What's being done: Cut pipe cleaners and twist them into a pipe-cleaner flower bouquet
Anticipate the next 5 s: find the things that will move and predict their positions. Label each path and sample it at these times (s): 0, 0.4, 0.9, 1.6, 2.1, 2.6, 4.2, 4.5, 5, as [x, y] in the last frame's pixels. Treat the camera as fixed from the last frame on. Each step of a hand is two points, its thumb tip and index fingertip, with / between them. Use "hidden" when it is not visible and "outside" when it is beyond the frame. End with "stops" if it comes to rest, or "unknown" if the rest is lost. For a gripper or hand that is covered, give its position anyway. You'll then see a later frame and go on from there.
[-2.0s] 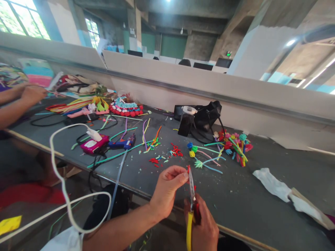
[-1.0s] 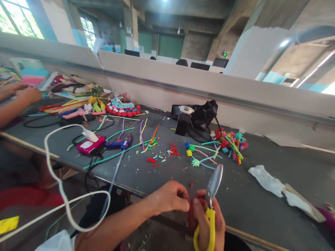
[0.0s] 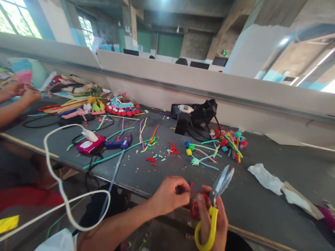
yellow and red handled scissors: [213, 204] [190, 203] [189, 204] [194, 205] [207, 204] hidden [187, 205] [189, 205] [208, 205]
short red pipe cleaner piece: [192, 196] [181, 168] [182, 168] [185, 174] [185, 175] [185, 176] [181, 169] [183, 171] [185, 175]
left hand: [190, 195]/[190, 198] [182, 172]/[181, 174] [183, 173]/[182, 176] [184, 180]/[184, 182] [191, 209]/[188, 208] [186, 181]/[185, 183] [182, 172]/[183, 176] [184, 176]/[183, 181] [190, 209]/[188, 210]
right hand: [199, 194]/[203, 188] [185, 200]/[189, 192] [185, 202]/[188, 193] [186, 199]/[188, 194] [194, 197]/[196, 192] unknown

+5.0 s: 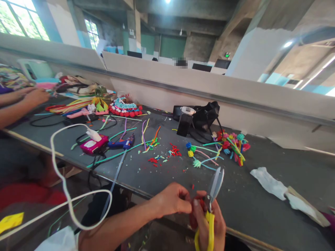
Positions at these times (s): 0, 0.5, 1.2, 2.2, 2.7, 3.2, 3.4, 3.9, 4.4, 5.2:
yellow and red handled scissors: [210, 208] [208, 208] [188, 207] [207, 207] [214, 205] [211, 204] [210, 202] [213, 202] [215, 205] [194, 205]
short red pipe cleaner piece: [187, 177] [189, 181] [184, 171] [169, 161] hidden hidden hidden hidden hidden hidden
short red pipe cleaner piece: hidden hidden hidden hidden hidden hidden hidden [199, 198] [198, 202] [185, 167]
left hand: [192, 211]/[189, 211] [188, 184]/[188, 188] [185, 174]/[185, 178] [166, 160]/[167, 165] [170, 154]/[172, 155] [176, 155]/[179, 154] [191, 174]/[194, 177] [199, 202]/[200, 197] [196, 206]/[197, 207] [187, 171]/[185, 172]
right hand: [198, 200]/[199, 193] [197, 201]/[197, 194] [182, 204]/[189, 195] [197, 200]/[196, 196] [202, 198]/[200, 194] [200, 198]/[199, 194] [200, 195]/[198, 191] [200, 195]/[202, 188] [200, 196]/[204, 190] [192, 200]/[195, 193]

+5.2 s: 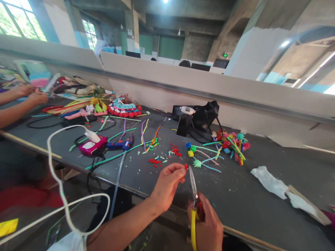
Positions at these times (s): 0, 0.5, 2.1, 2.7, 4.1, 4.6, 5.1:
yellow and red handled scissors: [195, 206] [194, 206] [215, 209] [189, 208] [204, 209] hidden hidden
short red pipe cleaner piece: [186, 167] [187, 169] hidden [182, 171] [192, 194] [188, 183] [184, 172]
left hand: [187, 172]/[186, 172] [189, 174]/[188, 175] [198, 208]/[199, 213] [183, 175]/[180, 176] [188, 196]/[188, 197] [196, 211]/[192, 211] [185, 177]/[183, 179]
right hand: [193, 201]/[196, 194] [193, 202]/[194, 194] [206, 200]/[207, 193] [184, 204]/[190, 196] [193, 201]/[194, 194] unknown

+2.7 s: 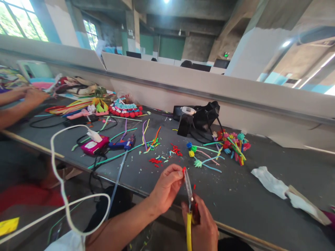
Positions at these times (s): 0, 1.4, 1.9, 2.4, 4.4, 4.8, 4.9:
yellow and red handled scissors: [191, 207] [205, 208] hidden hidden [216, 207] [210, 209] [200, 209]
short red pipe cleaner piece: [184, 170] [193, 193] [189, 182] [185, 171] hidden [195, 188] [186, 173]
left hand: [184, 174]/[182, 176] [190, 195]/[189, 196] [197, 210]/[194, 211] [186, 176]/[185, 179] [198, 210]/[195, 209] [192, 193]/[191, 194] [187, 180]/[186, 181]
right hand: [185, 203]/[191, 196] [194, 201]/[195, 193] unknown

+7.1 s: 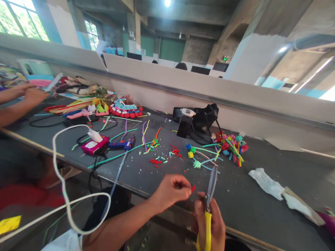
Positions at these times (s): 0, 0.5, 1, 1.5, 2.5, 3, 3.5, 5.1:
yellow and red handled scissors: [208, 208] [188, 208] [188, 210] [188, 210] [199, 207] [201, 204] [197, 207] [199, 203]
short red pipe cleaner piece: [193, 188] [184, 171] [184, 173] [183, 172] hidden hidden hidden hidden
short red pipe cleaner piece: hidden hidden hidden hidden hidden [181, 155] [182, 155] [192, 178]
left hand: [191, 192]/[190, 194] [184, 175]/[181, 179] [184, 176]/[184, 179] [184, 175]/[181, 179] [175, 155]/[176, 156] [177, 153]/[178, 156] [181, 156]/[182, 156] [193, 180]/[192, 182]
right hand: [195, 202]/[196, 195] [182, 205]/[186, 198] [182, 206]/[185, 198] [181, 206]/[183, 201] [189, 201]/[189, 198] [191, 200]/[190, 197] [191, 200]/[193, 195] [192, 198]/[195, 192]

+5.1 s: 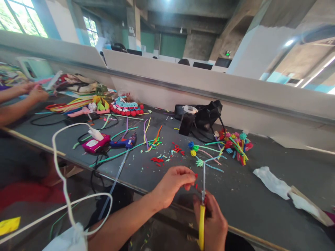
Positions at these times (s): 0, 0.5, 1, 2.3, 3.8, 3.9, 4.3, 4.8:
yellow and red handled scissors: [203, 203] [216, 206] [217, 202] [194, 205] [218, 206] [213, 206] [195, 206] [195, 207]
short red pipe cleaner piece: [196, 177] [200, 197] hidden [192, 170] [201, 197] [194, 173] [190, 169] [191, 171]
left hand: [197, 179]/[196, 182] [200, 203]/[199, 204] [200, 195]/[200, 195] [192, 171]/[193, 176] [199, 197]/[198, 198] [195, 180]/[194, 182] [191, 173]/[191, 173] [192, 175]/[191, 174]
right hand: [196, 197]/[199, 191] [204, 196]/[208, 189] [208, 195]/[205, 188] [192, 202]/[195, 193] [208, 197]/[206, 190] unknown

